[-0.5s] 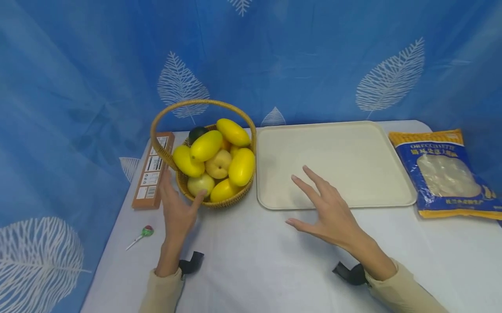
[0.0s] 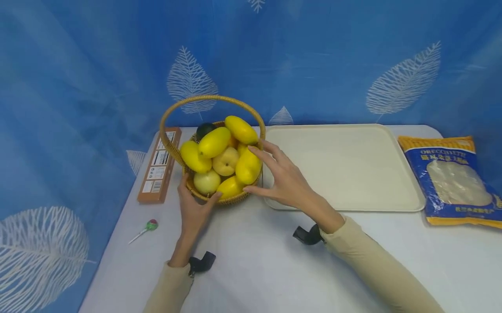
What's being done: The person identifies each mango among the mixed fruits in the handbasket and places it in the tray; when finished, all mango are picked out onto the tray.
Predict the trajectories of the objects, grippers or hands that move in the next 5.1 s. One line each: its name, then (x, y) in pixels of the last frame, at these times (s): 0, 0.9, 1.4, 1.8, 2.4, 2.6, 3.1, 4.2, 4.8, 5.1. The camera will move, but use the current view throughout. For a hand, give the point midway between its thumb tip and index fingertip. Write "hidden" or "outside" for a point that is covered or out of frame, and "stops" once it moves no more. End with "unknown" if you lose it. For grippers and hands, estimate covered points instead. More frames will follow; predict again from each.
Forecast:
yellow mango: (214, 143) (211, 143) (213, 143) (219, 140) (258, 138) (280, 126) (283, 135) (279, 138) stops
right hand: (249, 170) (205, 144) (205, 142) (214, 143) (261, 148) (281, 135) (286, 138) (281, 140) stops

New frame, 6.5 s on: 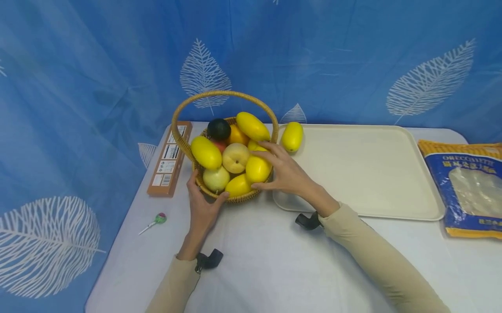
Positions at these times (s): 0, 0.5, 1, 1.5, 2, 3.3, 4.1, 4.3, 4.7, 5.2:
yellow mango: (259, 165) (258, 169) (264, 166) (300, 150) (318, 143) (314, 140) stops
right hand: (253, 170) (256, 174) (264, 176) (301, 159) (318, 147) (316, 142) (318, 141) (317, 139) (304, 144) (268, 170)

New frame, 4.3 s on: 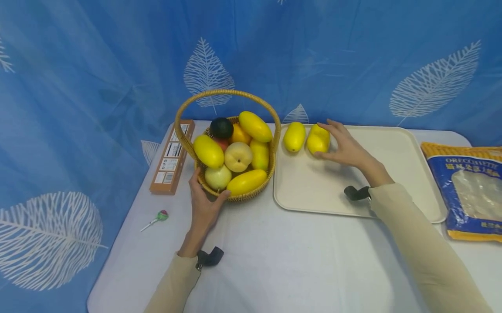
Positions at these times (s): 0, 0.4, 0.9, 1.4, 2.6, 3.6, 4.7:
yellow mango: (209, 151) (209, 151) (209, 151) (209, 151) (207, 150) (235, 159) (296, 166)
right hand: (320, 140) (307, 144) (271, 170) (236, 170) (209, 158) (240, 171) (298, 177)

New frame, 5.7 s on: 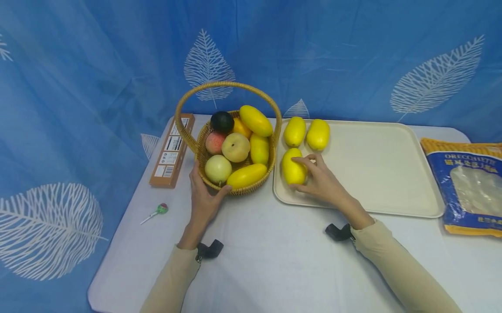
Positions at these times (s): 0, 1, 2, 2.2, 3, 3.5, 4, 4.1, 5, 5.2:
yellow mango: (256, 121) (256, 121) (256, 121) (256, 121) (247, 121) (248, 129) (252, 135) (253, 138) (257, 149) (263, 151)
right hand: (295, 174) (259, 173) (235, 142) (232, 137) (233, 134) (237, 137) (244, 139) (244, 143) (253, 159) (260, 162)

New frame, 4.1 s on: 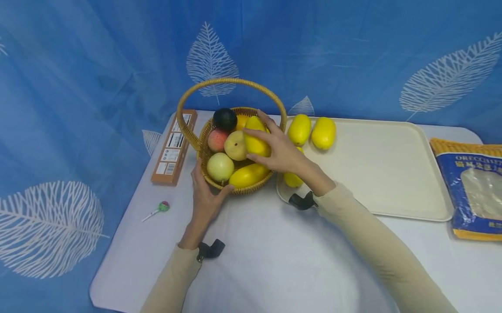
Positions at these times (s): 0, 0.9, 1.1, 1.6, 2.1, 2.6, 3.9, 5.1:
yellow mango: (256, 137) (261, 150) (268, 152) (303, 148) (355, 133) (352, 139) (355, 139) (365, 140)
right hand: (247, 142) (256, 159) (263, 162) (304, 159) (353, 133) (351, 138) (356, 139) (349, 136)

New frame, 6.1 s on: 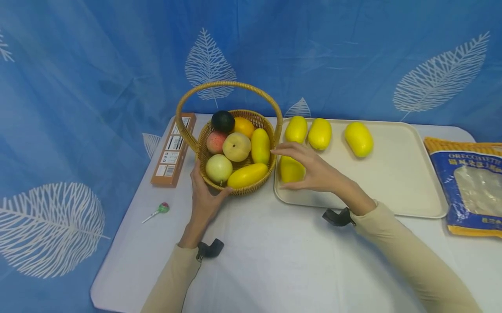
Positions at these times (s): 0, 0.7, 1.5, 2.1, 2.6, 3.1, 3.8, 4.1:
yellow mango: (248, 176) (248, 176) (246, 176) (251, 172) (252, 173) (259, 168) (308, 153) (328, 151)
right hand: (279, 172) (245, 183) (244, 183) (251, 175) (255, 180) (263, 177) (315, 163) (335, 160)

